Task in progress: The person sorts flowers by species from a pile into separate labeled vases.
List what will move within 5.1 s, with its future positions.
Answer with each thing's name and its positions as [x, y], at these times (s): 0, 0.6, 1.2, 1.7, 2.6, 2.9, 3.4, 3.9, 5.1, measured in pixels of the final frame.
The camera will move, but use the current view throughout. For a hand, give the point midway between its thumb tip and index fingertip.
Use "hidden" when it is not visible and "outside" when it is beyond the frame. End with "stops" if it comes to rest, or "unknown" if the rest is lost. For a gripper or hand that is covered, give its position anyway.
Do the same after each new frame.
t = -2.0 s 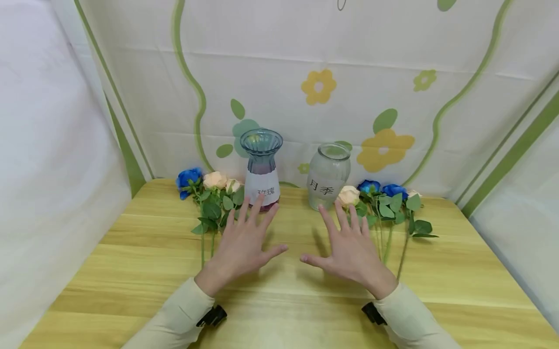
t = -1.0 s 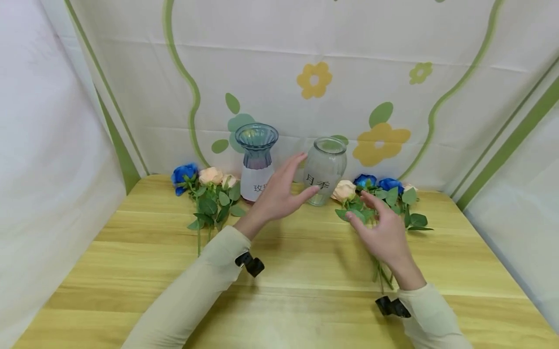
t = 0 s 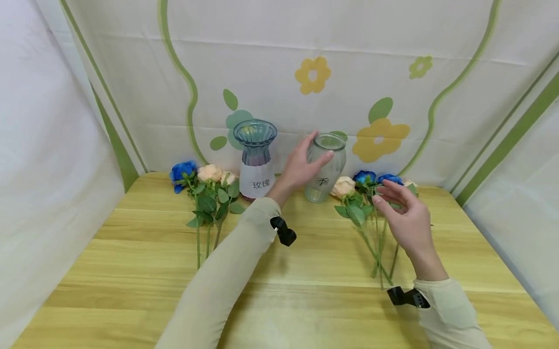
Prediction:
peach artificial rose: [409, 194] [409, 194] [409, 194] [409, 194] [409, 194] [409, 194] [409, 194] [398, 209] [411, 184]
right hand: [381, 189] [385, 188] [385, 189] [419, 184] [421, 196] [414, 205] [405, 219] [402, 224] [414, 197]

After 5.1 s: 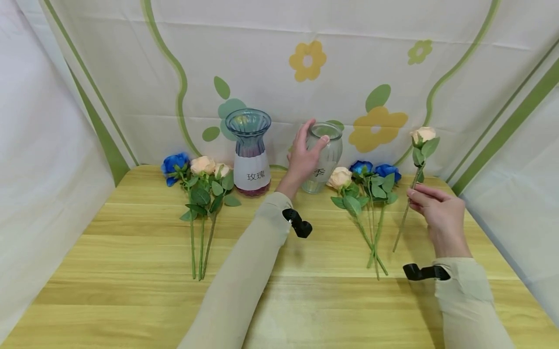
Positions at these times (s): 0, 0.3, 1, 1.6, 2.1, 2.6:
peach artificial rose: [418, 173] [413, 164] [393, 143] [391, 125] [394, 105] [407, 88]
right hand: [412, 188] [409, 180] [387, 160] [381, 145] [382, 127] [391, 107]

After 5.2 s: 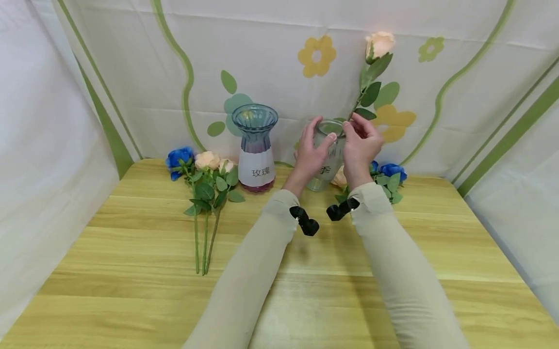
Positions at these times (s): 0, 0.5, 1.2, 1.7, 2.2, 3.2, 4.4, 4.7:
peach artificial rose: [362, 92] [357, 101] [354, 116] [353, 122] stops
right hand: [350, 115] [346, 117] [347, 120] [348, 127] [355, 140] [381, 167] [369, 197] [367, 200]

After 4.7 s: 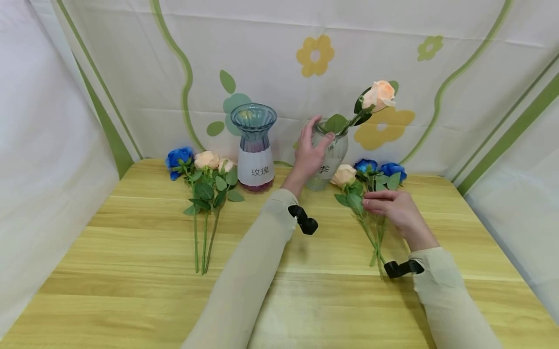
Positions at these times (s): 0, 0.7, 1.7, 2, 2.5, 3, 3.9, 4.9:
peach artificial rose: [355, 203] [355, 203] [351, 206] [351, 204] [351, 203] [351, 202] [365, 181] [382, 169]
right hand: [366, 199] [358, 208] [356, 218] [358, 215] [359, 208] [359, 205] [369, 185] [386, 172]

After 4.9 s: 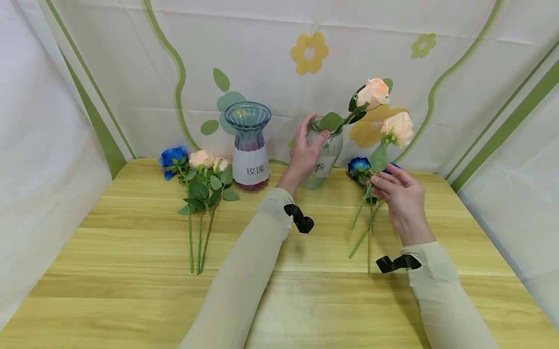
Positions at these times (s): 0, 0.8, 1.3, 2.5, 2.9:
peach artificial rose: [377, 167] [396, 150] [397, 136] [421, 101] [423, 89]
right hand: [381, 171] [393, 156] [391, 144] [413, 102] [409, 93]

